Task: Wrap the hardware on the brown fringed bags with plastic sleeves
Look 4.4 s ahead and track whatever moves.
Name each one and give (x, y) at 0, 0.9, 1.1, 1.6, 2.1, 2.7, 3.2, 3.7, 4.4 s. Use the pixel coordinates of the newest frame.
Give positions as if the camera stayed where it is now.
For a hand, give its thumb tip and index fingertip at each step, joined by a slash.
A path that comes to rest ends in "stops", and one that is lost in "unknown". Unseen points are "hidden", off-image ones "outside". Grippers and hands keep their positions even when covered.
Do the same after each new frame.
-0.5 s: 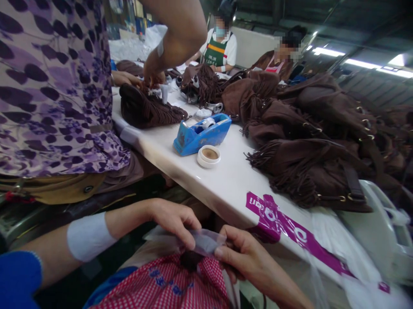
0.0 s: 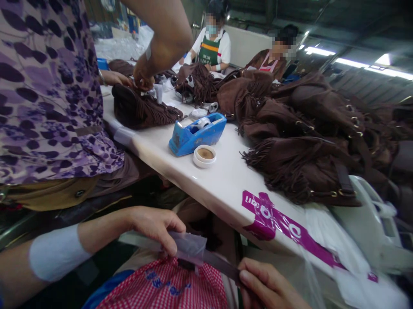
translucent plastic sleeve: (184, 245) (210, 254) (187, 225) (200, 247) (144, 225) (160, 228) (88, 247) (116, 249) (144, 219)
brown bag strap: (221, 265) (213, 256) (213, 236) (216, 254) (181, 226) (203, 237) (165, 239) (163, 256) (177, 226)
left hand: (174, 262)/(177, 253) (204, 260)/(197, 262) (187, 235)/(182, 240) (200, 258)/(191, 263) (150, 235)/(134, 244) (175, 232)/(159, 257) (109, 237)/(79, 256) (131, 245)/(120, 275) (153, 215)/(140, 231)
right hand: (235, 272)/(245, 299) (216, 259)/(228, 283) (228, 246)/(225, 253) (221, 255)/(232, 290) (206, 227)/(202, 234) (218, 243)/(249, 267) (209, 237)/(216, 254) unknown

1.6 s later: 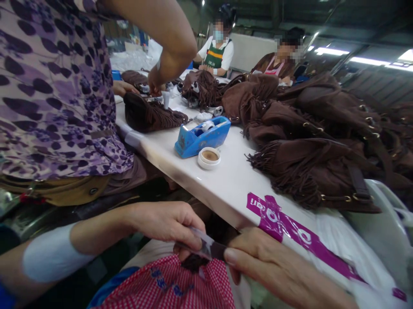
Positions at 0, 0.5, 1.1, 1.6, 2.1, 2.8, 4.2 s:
translucent plastic sleeve: (201, 243) (149, 219) (163, 221) (101, 234) (124, 237) (149, 215) (201, 232)
brown bag strap: (217, 251) (183, 224) (202, 231) (168, 234) (165, 244) (180, 223) (199, 234)
left hand: (200, 253)/(192, 258) (154, 229)/(140, 237) (177, 225)/(162, 248) (118, 226)/(93, 243) (137, 233)/(127, 260) (157, 211)/(145, 226) (202, 236)/(209, 218)
right hand: (222, 252)/(233, 288) (209, 227)/(205, 234) (216, 236)/(246, 261) (211, 236)/(219, 254) unknown

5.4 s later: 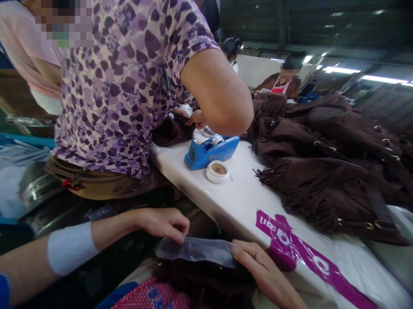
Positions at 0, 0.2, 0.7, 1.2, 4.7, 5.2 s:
translucent plastic sleeve: (197, 251) (194, 252) (196, 258) (208, 254) (253, 229) (261, 231)
brown bag strap: (206, 251) (207, 253) (204, 258) (213, 254) (253, 232) (261, 231)
left hand: (180, 248)/(178, 241) (187, 245)/(177, 244) (173, 284)/(187, 266) (195, 266)/(193, 270) (225, 202)/(230, 207) (248, 198)/(247, 205)
right hand: (228, 245)/(243, 263) (232, 248)/(248, 267) (220, 247)/(238, 262) (224, 259)/(221, 251) (259, 231)/(246, 216) (200, 244)/(203, 221)

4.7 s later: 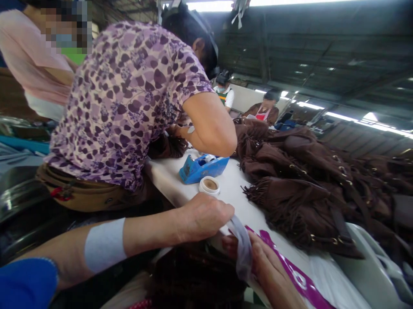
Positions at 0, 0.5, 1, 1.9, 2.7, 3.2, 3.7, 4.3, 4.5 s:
translucent plastic sleeve: (241, 245) (249, 245) (240, 206) (254, 190) (299, 248) outside (386, 261) (375, 275) (353, 250)
brown bag strap: (242, 247) (249, 245) (229, 210) (244, 207) (327, 299) outside (386, 261) (375, 275) (353, 250)
left hand: (218, 217)/(222, 222) (237, 214)/(237, 221) (217, 218)/(227, 197) (278, 158)/(280, 163) (272, 165)/(269, 170) (348, 251)/(410, 244) (334, 244)/(320, 251) (395, 298)/(350, 287) (408, 244)/(349, 250)
right hand: (247, 247)/(235, 232) (193, 258)/(195, 237) (221, 198)/(210, 208) (234, 258)/(221, 244) unknown

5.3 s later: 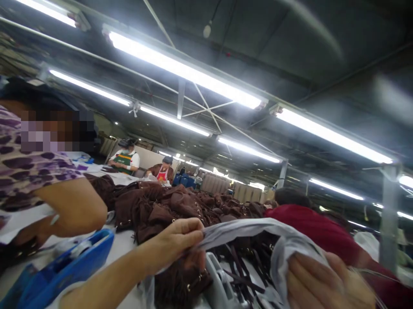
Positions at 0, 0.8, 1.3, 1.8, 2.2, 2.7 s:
translucent plastic sleeve: (248, 228) (217, 231) (173, 266) (202, 255) (195, 190) (190, 199)
brown bag strap: (248, 228) (210, 244) (173, 266) (202, 255) (195, 190) (190, 199)
left hand: (206, 232)/(202, 245) (198, 258)/(196, 288) (161, 288)/(161, 304) (157, 276)/(154, 284) (149, 232)/(152, 247) (152, 252)/(159, 223)
right hand: (307, 245)/(307, 281) (220, 232)/(208, 220) (201, 292)/(222, 299) (222, 229)/(220, 294) (224, 184)/(219, 198) (211, 193)/(204, 195)

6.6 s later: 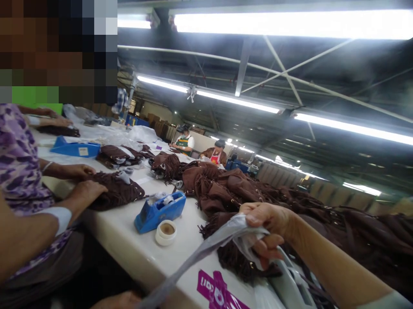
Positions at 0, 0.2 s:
translucent plastic sleeve: (229, 232) (206, 219)
brown bag strap: (229, 232) (206, 219)
right hand: (245, 220)/(259, 244) (228, 197)/(239, 234)

